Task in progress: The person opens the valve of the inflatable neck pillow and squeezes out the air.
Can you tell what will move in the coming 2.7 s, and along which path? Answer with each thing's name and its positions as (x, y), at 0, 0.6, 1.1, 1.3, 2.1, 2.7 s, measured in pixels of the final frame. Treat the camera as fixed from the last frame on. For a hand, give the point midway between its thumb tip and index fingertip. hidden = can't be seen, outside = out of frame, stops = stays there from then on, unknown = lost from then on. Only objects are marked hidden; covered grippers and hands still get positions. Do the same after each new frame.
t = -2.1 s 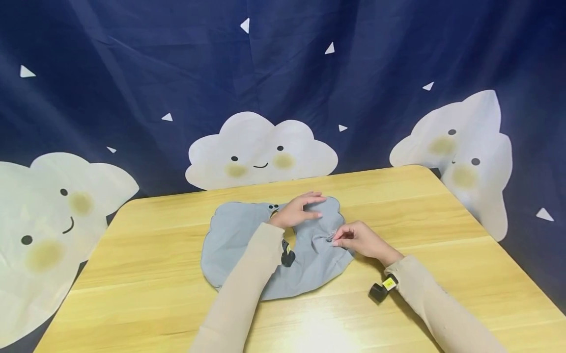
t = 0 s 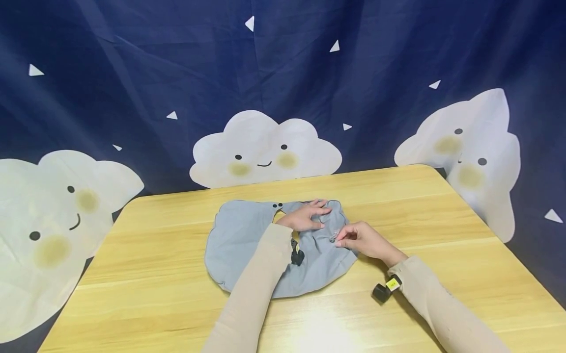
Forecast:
left hand: (327, 218) (326, 216) (277, 206) (252, 215) (239, 232) (238, 232)

